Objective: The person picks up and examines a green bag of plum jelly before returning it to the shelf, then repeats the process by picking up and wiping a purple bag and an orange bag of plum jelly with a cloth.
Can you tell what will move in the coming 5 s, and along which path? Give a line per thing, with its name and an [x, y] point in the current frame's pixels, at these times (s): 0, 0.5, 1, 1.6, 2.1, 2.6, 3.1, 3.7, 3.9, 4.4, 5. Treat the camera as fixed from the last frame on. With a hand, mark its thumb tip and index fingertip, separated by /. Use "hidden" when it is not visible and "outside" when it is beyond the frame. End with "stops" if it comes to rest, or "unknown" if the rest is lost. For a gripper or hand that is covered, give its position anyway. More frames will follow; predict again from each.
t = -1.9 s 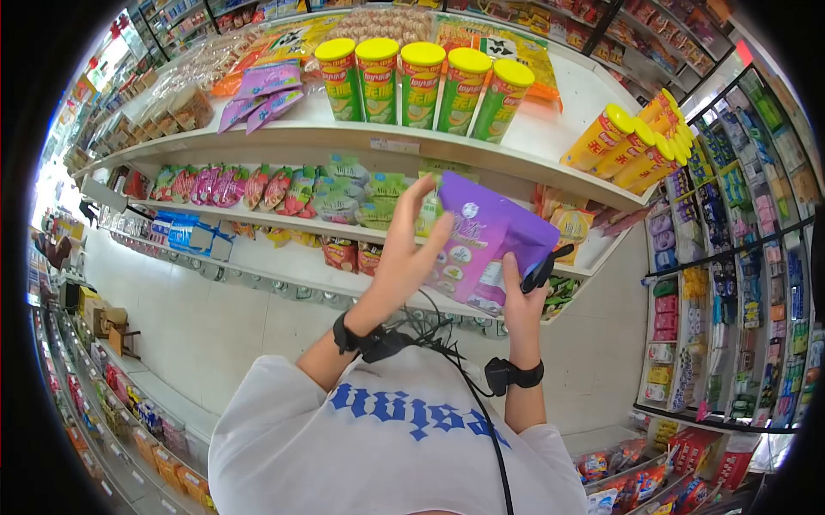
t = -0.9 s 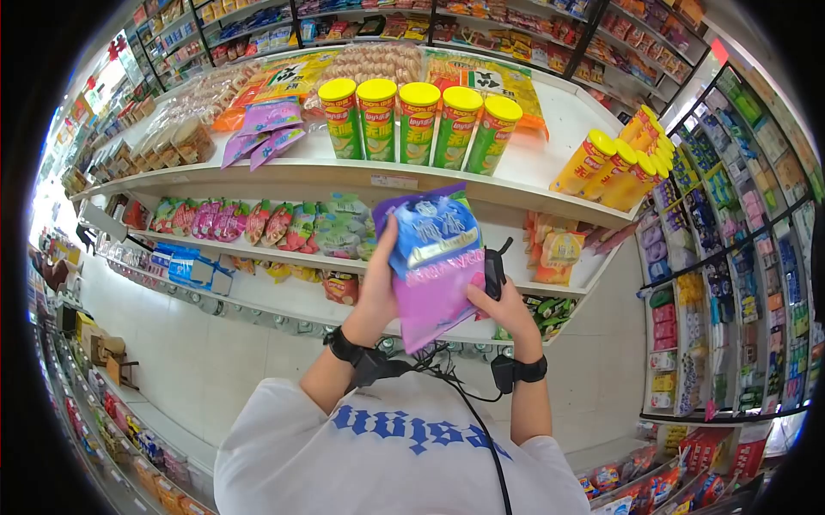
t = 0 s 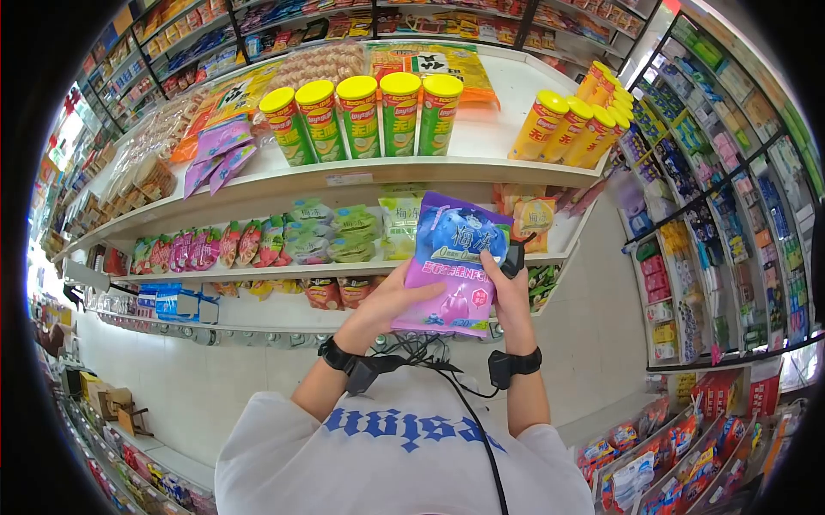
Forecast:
purple plum jelly bag: [451, 264] [459, 285] [461, 301] [476, 299] [463, 245] [467, 240] [395, 238] [337, 263] [340, 259] [418, 249] [484, 280]
pink cloth with black trim: [513, 257] [504, 232] [505, 236] [521, 230] [457, 264] [510, 281] [480, 274] [484, 136] [471, 139] stops
left hand: [444, 286]/[444, 259] [454, 311]/[460, 276] [449, 326]/[467, 293] [458, 333]/[478, 287] [458, 283]/[453, 237] [452, 262]/[447, 228] [370, 253]/[378, 236] [315, 295]/[316, 267] [319, 293]/[319, 261] [395, 278]/[397, 244] [479, 273]/[480, 273]
right hand: [488, 251]/[484, 248] [487, 243]/[502, 229] [493, 245]/[500, 237] [517, 228]/[521, 228] [462, 289]/[467, 248] [499, 281]/[491, 269] [490, 255]/[487, 253] [472, 118]/[497, 107] [462, 115]/[490, 101] [466, 258]/[444, 249] [503, 288]/[508, 272]

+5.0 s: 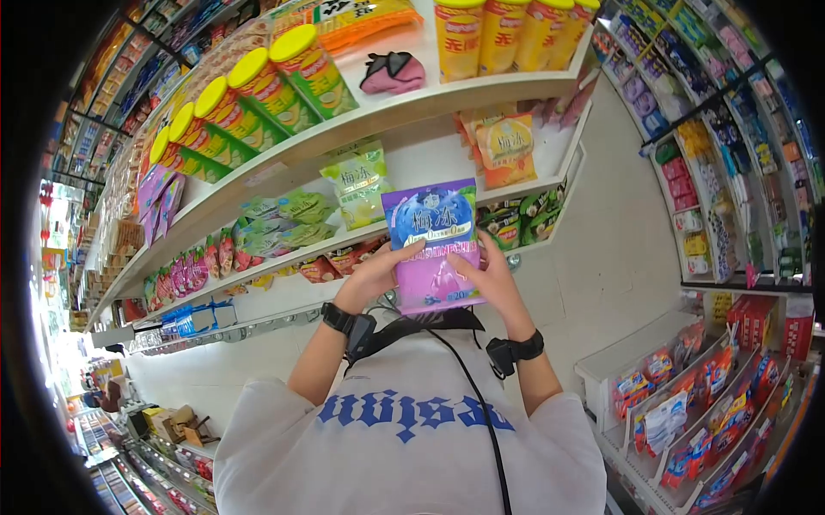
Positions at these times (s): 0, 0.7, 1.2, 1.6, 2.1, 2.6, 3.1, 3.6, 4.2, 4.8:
purple plum jelly bag: [434, 247] [417, 165] [419, 144] [414, 142] [412, 129] stops
left hand: [421, 243]/[430, 237] [422, 165]/[416, 158] [414, 134]/[410, 132] [406, 130]/[407, 127] [383, 132]/[390, 123] [376, 129]/[385, 120] [375, 116]/[374, 103] [394, 148]/[398, 141] [210, 356]/[199, 352] [174, 470]/[172, 468]
right hand: [453, 258]/[463, 231] [535, 258]/[532, 246] [555, 285]/[550, 277] [553, 294]/[549, 286] [538, 300]/[534, 293] [527, 289]/[522, 283] [524, 276]/[519, 271] [517, 267]/[511, 262] [392, 275]/[389, 273] [281, 345]/[284, 339]

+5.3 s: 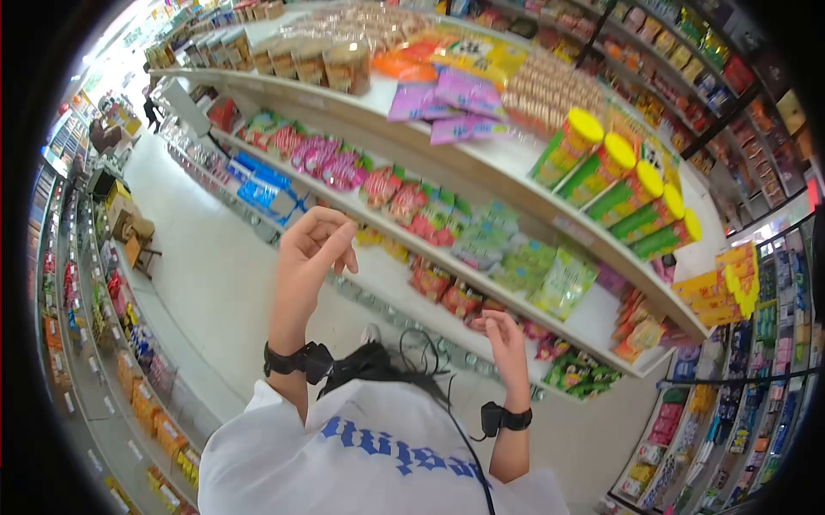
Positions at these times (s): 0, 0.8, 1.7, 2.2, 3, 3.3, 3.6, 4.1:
purple plum jelly bag: [468, 93] [462, 84] [391, 132] [355, 142] [342, 145] [334, 120] [327, 126] [324, 134]
purple plum jelly bag: [420, 103] [420, 103] [420, 103] [417, 96] [366, 126] [362, 130] [361, 144] [354, 156]
purple plum jelly bag: [468, 129] [468, 129] [468, 129] [468, 129] [468, 129] [468, 129] [468, 129] [452, 109]
left hand: [349, 229]/[351, 227] [363, 129]/[377, 140] [362, 116]/[377, 115] [320, 130]/[336, 125] [317, 121]/[348, 117] [325, 119]/[352, 118] [330, 131]/[348, 129] [317, 138]/[340, 139]
right hand: [490, 320]/[484, 315] [448, 96]/[449, 83] [405, 106]/[409, 89] [403, 129]/[402, 89] [359, 162]/[333, 132] [354, 168]/[327, 141] [399, 137]/[394, 97] [459, 126]/[449, 105]

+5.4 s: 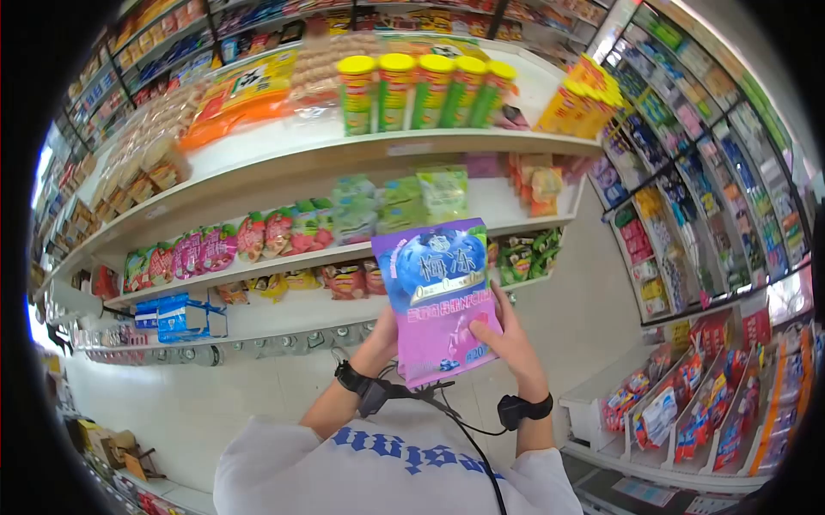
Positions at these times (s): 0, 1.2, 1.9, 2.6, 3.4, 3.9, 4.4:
purple plum jelly bag: [438, 301] [535, 214] [510, 182] stops
left hand: [403, 284]/[428, 285] [529, 215]/[515, 206] [505, 167]/[493, 171] [506, 189]/[493, 181] [511, 185]/[493, 171] [509, 185]/[493, 174] [505, 185]/[485, 164]
right hand: [471, 323]/[495, 280] [538, 230]/[542, 215] [512, 183]/[511, 174] [522, 157]/[513, 162] [514, 158]/[512, 153] stops

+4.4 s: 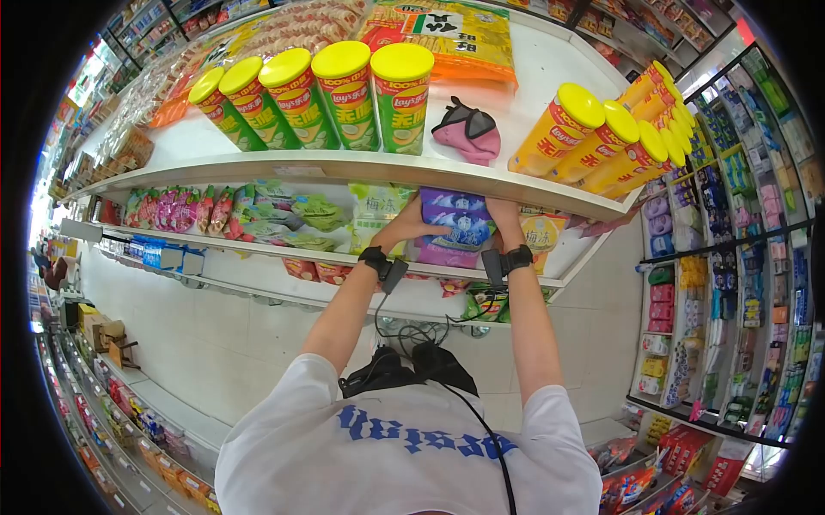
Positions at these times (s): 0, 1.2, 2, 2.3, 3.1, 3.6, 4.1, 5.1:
pink cloth with black trim: [465, 131] [465, 131] [464, 127] [483, 134] [527, 352] [448, 371] [462, 408] [549, 430]
left hand: [448, 229]/[438, 190] [433, 230]/[426, 211] [448, 226]/[425, 210] [435, 194]/[422, 199] [455, 239]/[440, 214] [431, 384]/[451, 361] [457, 415]/[469, 402] [577, 446]/[596, 423]
right hand: [483, 183]/[487, 176] [454, 257]/[475, 233] [445, 157]/[455, 145] [480, 176]/[492, 160] [535, 361]/[555, 343] [446, 389]/[475, 360] [493, 438]/[503, 433] [568, 444]/[576, 426]

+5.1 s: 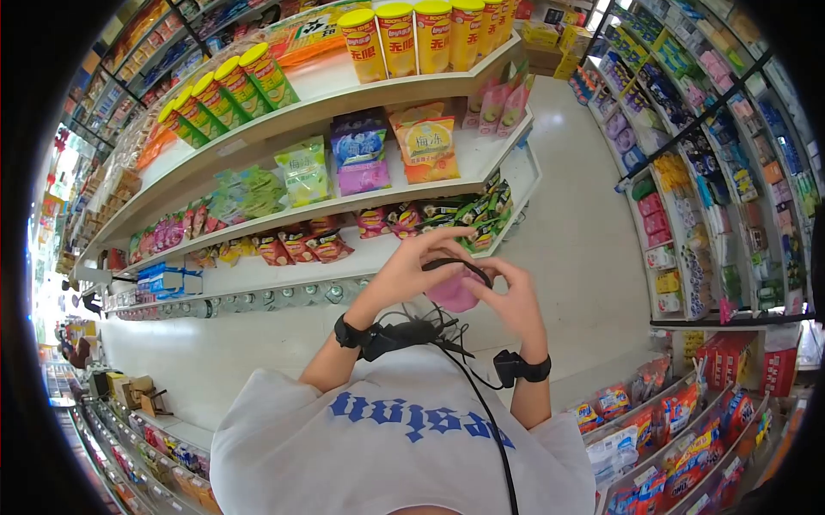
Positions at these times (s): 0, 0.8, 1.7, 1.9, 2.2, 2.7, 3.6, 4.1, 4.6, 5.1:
pink cloth with black trim: [454, 283] [416, 242] [481, 184] [503, 179] [520, 184] [526, 151] [528, 154] [488, 140] [522, 104] [547, 149]
orange plum jelly bag: [427, 148] [427, 148] [427, 148] [427, 148] [435, 148] [470, 132] [460, 126] [468, 107] [487, 122] [491, 108]
left hand: [461, 271]/[473, 236] [383, 184]/[400, 185] [455, 135]/[452, 132] [417, 131]/[408, 131] [421, 134]/[409, 134] [462, 124]/[460, 117] [458, 123]/[452, 120] [479, 136]/[470, 111] [490, 136]/[477, 115] [485, 119]/[449, 91]
right hand: [470, 288]/[475, 265] [381, 254]/[364, 231] [506, 151]/[498, 154] [530, 143]/[521, 149] [533, 155]/[530, 155] [528, 132]/[523, 138] [508, 130]/[517, 131] [480, 112]/[484, 73] [515, 84]/[524, 57] [518, 124]/[514, 109]

